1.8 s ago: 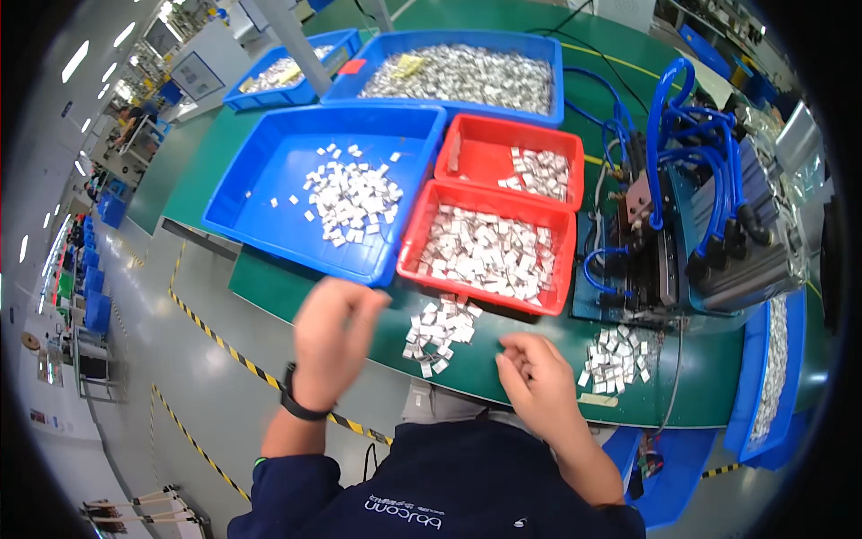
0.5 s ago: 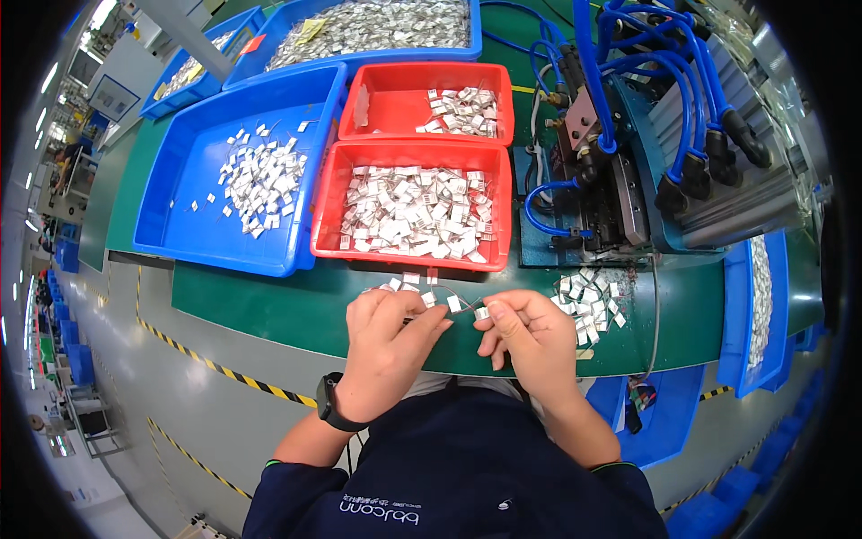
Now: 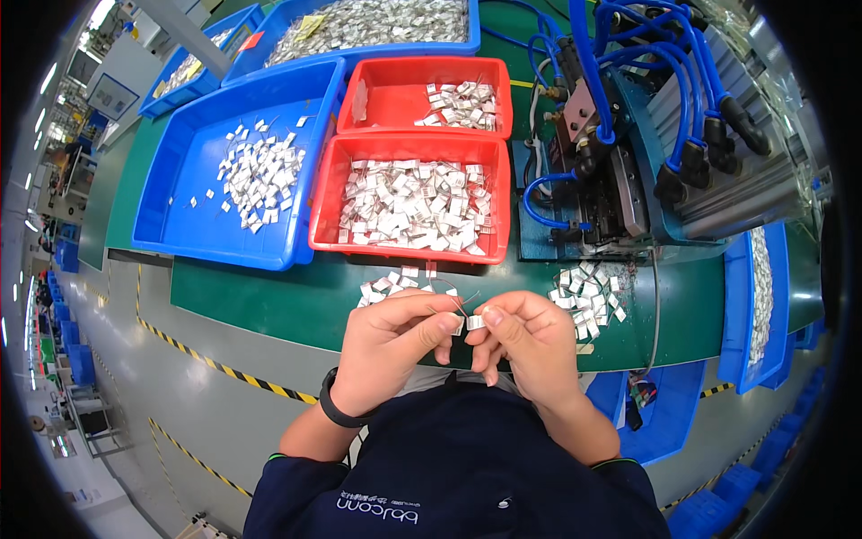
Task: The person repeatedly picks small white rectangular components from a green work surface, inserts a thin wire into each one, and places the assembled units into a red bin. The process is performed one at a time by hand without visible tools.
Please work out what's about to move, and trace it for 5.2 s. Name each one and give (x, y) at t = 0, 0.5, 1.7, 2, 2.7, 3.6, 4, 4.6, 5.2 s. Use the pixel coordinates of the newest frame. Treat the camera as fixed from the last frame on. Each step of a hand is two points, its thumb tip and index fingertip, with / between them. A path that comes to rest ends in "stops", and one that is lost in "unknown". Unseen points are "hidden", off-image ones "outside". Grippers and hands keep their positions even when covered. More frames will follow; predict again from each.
small white component with wire: (475, 322) (478, 323) (503, 323) (492, 325) (481, 333) (487, 327) (499, 314) (479, 330) (476, 329)
small white component with wire: (458, 326) (466, 324) (486, 326) (479, 324) stops
left hand: (450, 321)/(458, 307) (458, 323)/(465, 305) (429, 313)/(429, 313) (464, 334)/(467, 316) (465, 330)/(474, 310) (457, 324)/(471, 306) (459, 324)/(470, 311) (460, 328)/(472, 315) (461, 331)/(468, 310)
right hand: (493, 311)/(479, 313) (497, 311)/(482, 314) (497, 325)/(488, 322) (486, 333)/(484, 320) (478, 333)/(487, 313) (494, 329)/(498, 313) (500, 322)/(507, 311) (482, 342)/(488, 322) (489, 335)/(490, 320)

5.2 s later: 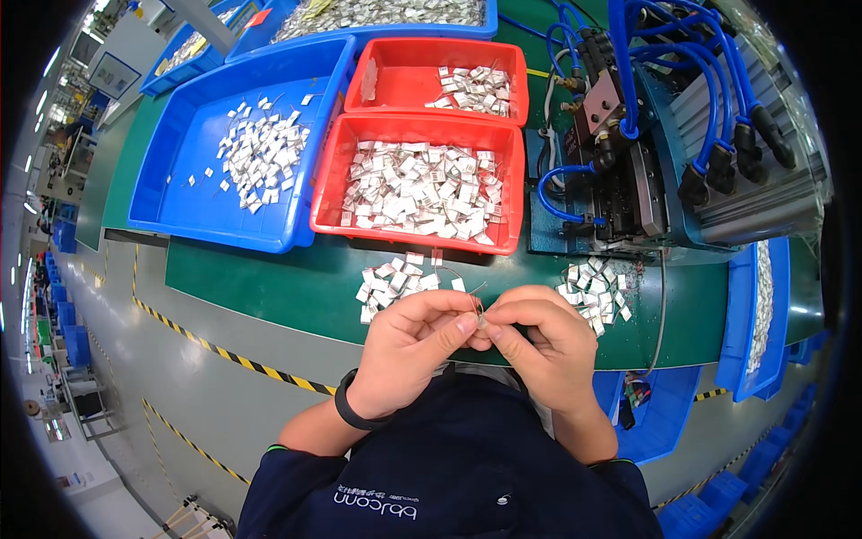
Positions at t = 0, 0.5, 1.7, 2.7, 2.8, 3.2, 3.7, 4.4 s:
small white component with wire: (458, 284) (458, 284) (458, 284) (455, 297) (456, 306) (459, 306) (473, 309) (468, 309)
small white component with wire: hidden hidden hidden (424, 293) (428, 295) (439, 293) (460, 304) (463, 313)
left hand: (466, 324)/(474, 301) (468, 328)/(468, 303) (273, 255)/(256, 224) (423, 298)/(416, 290) (426, 302)/(419, 293) (430, 302)/(427, 290) (447, 316)/(451, 301) (452, 321)/(444, 295)
right hand: (495, 328)/(497, 313) (499, 324)/(508, 301) (468, 301)/(473, 275) (464, 306)/(478, 293) (466, 311)/(479, 299) (466, 317)/(480, 298) (483, 314)/(503, 283) (478, 309)/(470, 294)

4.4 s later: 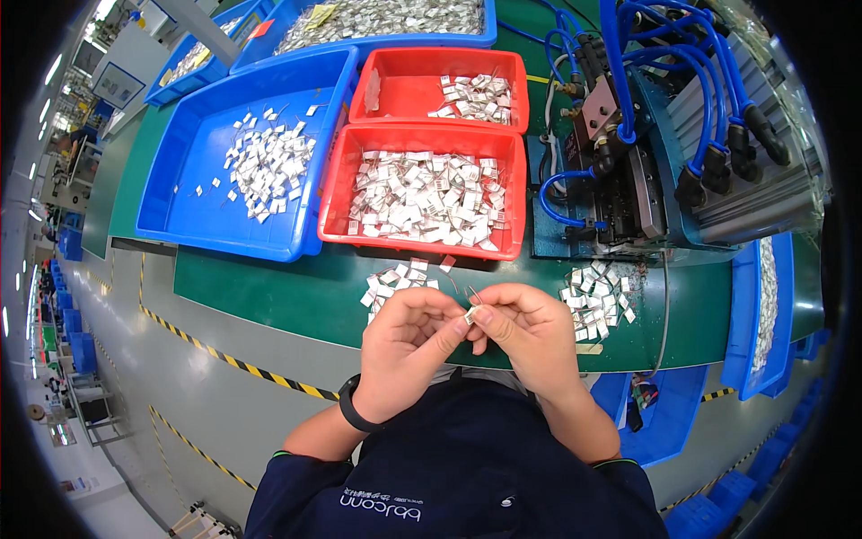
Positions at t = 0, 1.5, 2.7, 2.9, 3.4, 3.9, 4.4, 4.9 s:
small white component with wire: (473, 314) (473, 326) (479, 333) (480, 333) (476, 335) (476, 335) (475, 341) (470, 306)
small white component with wire: (469, 318) (467, 320) (471, 322) (471, 321) (473, 329) (473, 329) (474, 331) (261, 186)
left hand: (458, 326)/(450, 300) (461, 329)/(464, 320) (462, 329)/(466, 318) (460, 329)/(465, 319) (464, 331)/(466, 325) (462, 330)/(465, 321) (457, 341)/(453, 324) (267, 199)/(245, 192)
right hand: (483, 313)/(475, 299) (477, 342)/(483, 317) (493, 324)/(487, 312) (493, 324)/(488, 314) (489, 328)/(485, 314) (489, 329)/(488, 316) (488, 333)/(489, 325) (485, 301)/(496, 286)

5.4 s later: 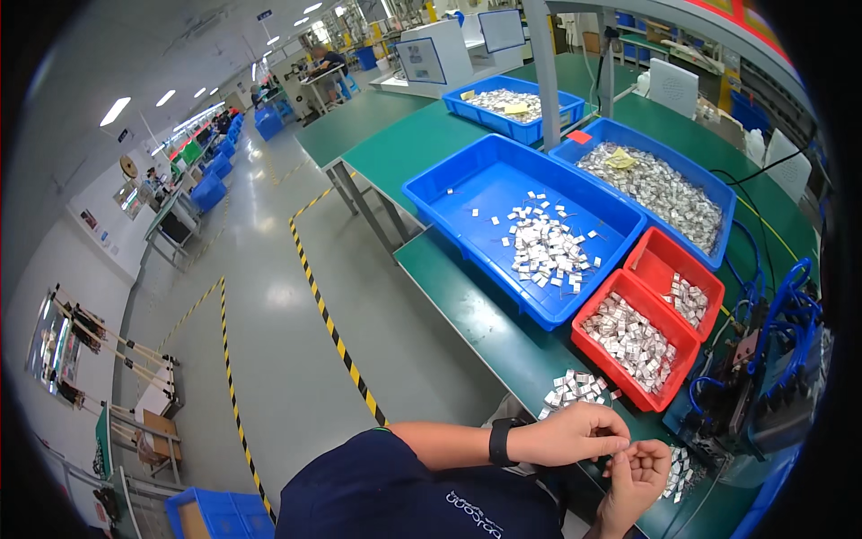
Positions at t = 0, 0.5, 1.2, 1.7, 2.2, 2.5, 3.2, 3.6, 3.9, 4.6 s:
small white component with wire: (624, 453) (638, 465) (662, 480) (666, 484) (663, 489) (657, 492) (688, 487) (706, 465) (712, 460) (714, 460)
left hand: (620, 447)/(621, 446) (637, 456)/(639, 458) (656, 467)/(659, 467) (660, 471)/(664, 470) (662, 470)/(666, 470) (660, 471)/(664, 471) (670, 447)/(665, 451) (613, 480)/(623, 473) (615, 481)/(624, 472) (617, 475)/(625, 465)
right hand: (628, 452)/(642, 443) (636, 468)/(625, 470) (657, 481)/(650, 484) (658, 486)/(654, 488) (655, 488)/(654, 490) (650, 488)/(658, 491) (686, 490)/(681, 495) (711, 465)/(703, 476) (714, 462)/(705, 474) (716, 460)/(707, 471)

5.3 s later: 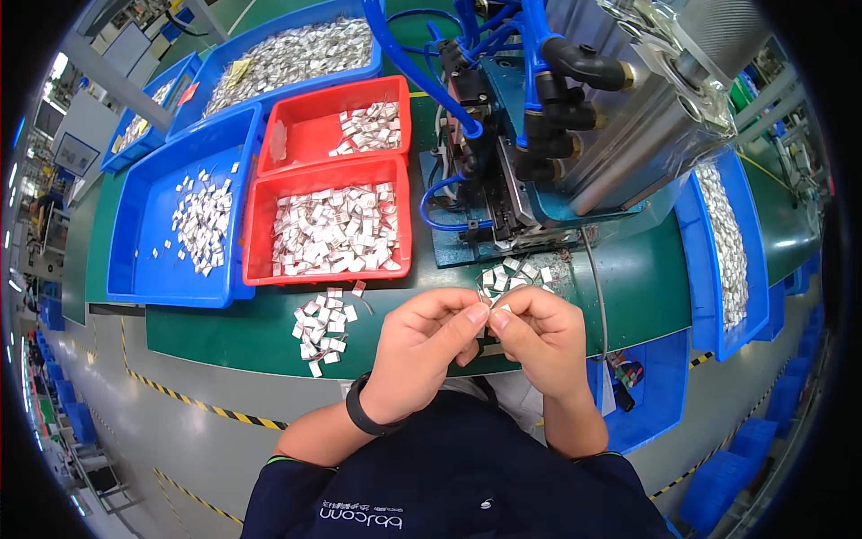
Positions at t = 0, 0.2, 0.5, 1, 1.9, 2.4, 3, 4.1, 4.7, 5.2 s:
small white component with wire: (500, 309) (493, 316) (490, 323) (477, 330) (461, 339) hidden hidden hidden hidden hidden
small pinkish-white component with wire: (358, 288) (358, 288) (358, 288) (358, 288) (358, 288) (358, 288) (382, 306) (388, 304) (378, 317) (379, 322)
small white component with wire: hidden hidden hidden hidden hidden hidden hidden hidden (350, 329) (380, 324)
left hand: (474, 314)/(486, 306) (466, 311)/(477, 309) (462, 314)/(471, 310) (454, 316)/(460, 308) (426, 336)/(438, 324) (186, 283)/(170, 268) (360, 330)/(351, 307) (336, 316)/(332, 310) (364, 341)/(354, 320) (371, 336)/(377, 322)
right hand: (498, 318)/(494, 323) (488, 322)/(486, 328) (480, 330)/(484, 327) (477, 340)/(488, 332) (458, 345)/(474, 341) (391, 317)/(380, 292) (396, 313)/(397, 302) (400, 313)/(401, 300) (396, 316)/(396, 299) (397, 324)/(397, 312)

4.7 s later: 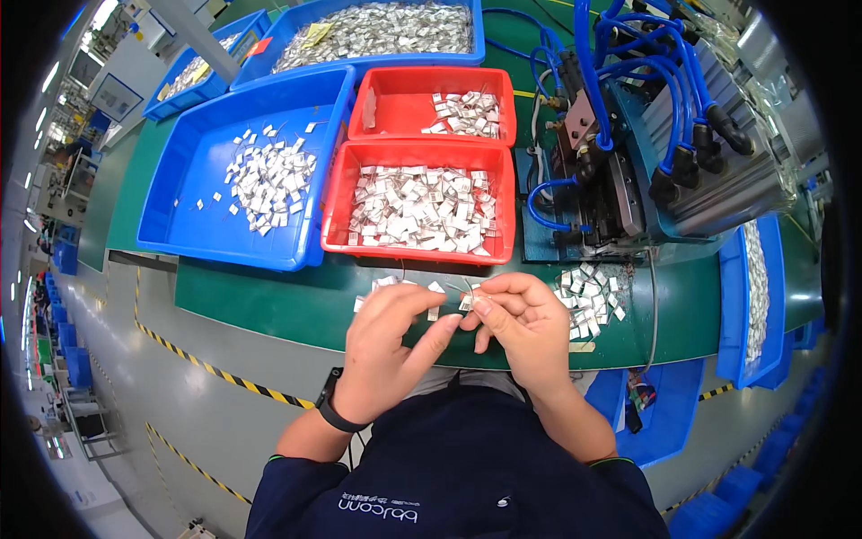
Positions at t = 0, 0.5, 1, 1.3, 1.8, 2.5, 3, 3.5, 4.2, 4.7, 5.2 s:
small pinkish-white component with wire: (469, 302) (473, 307) (473, 311) (478, 312) (480, 314) (469, 240) hidden hidden hidden hidden hidden
small white component with wire: (434, 311) (468, 310) (469, 314) (474, 313) (476, 316) (420, 286) (430, 301) (446, 280) hidden hidden hidden
small white component with wire: hidden (479, 288) (479, 288) (479, 288) (479, 288) hidden hidden hidden (479, 298) (483, 309) (483, 324)
left hand: (445, 325)/(441, 303) (457, 321)/(463, 307) (466, 327)/(468, 307) (463, 326)/(466, 309) (463, 328)/(467, 307) (415, 295)/(415, 286) (427, 316)/(439, 304) (430, 286)/(439, 270) (427, 326)/(434, 306) (428, 311)/(431, 297) (425, 303)/(417, 281)
right hand: (484, 303)/(482, 287) (487, 311)/(485, 300) (487, 317)/(487, 304) (481, 325)/(491, 311) (482, 326)/(493, 316) (474, 266)/(482, 250) (436, 309)/(433, 294) (483, 287)/(484, 272) (485, 305)/(495, 298) (495, 302)/(485, 300) (495, 322)/(487, 309)

